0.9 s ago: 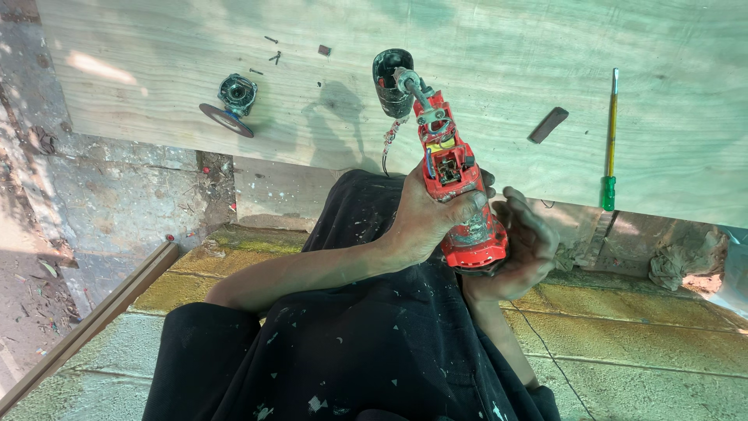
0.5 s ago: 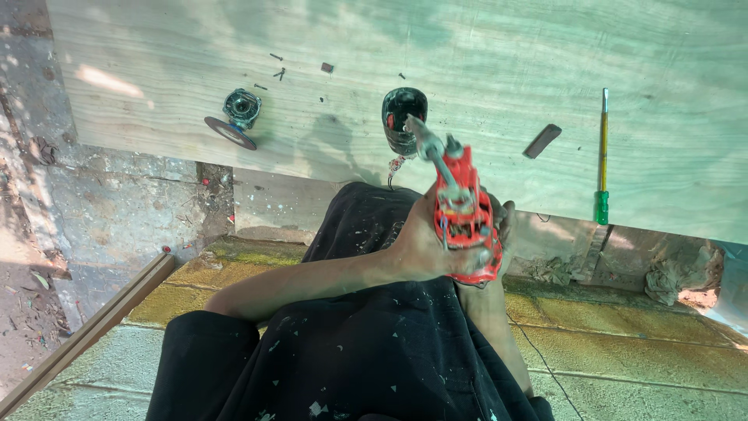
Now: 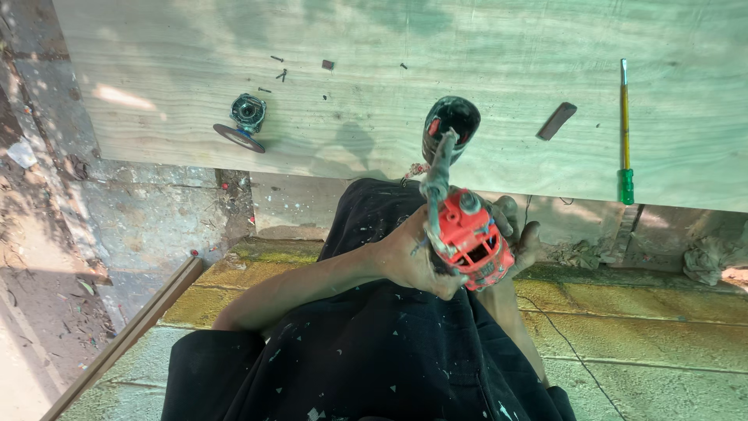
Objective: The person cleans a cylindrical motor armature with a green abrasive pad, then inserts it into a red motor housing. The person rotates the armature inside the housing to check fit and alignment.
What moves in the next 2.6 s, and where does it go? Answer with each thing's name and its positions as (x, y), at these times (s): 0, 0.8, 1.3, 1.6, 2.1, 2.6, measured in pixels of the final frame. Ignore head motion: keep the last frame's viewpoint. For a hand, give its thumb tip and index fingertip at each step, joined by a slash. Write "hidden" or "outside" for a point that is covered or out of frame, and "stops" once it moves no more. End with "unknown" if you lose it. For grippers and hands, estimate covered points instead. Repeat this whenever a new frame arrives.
red motor housing: (470, 240) (456, 225) (449, 217) (446, 177) (437, 153) (414, 172)
cylindrical motor armature: hidden (493, 304) (494, 297) (482, 249) (476, 194) (462, 235)
left hand: (463, 287)/(481, 231) (452, 232)/(462, 187) (444, 216)/(459, 179) (444, 150)/(460, 145) (417, 115)/(439, 119) (401, 154)/(415, 145)
right hand: (538, 214)/(494, 200) (547, 252)/(508, 232) (540, 303)/(515, 250) (533, 250)/(517, 195) (524, 173)/(507, 137) (506, 222)/(492, 146)

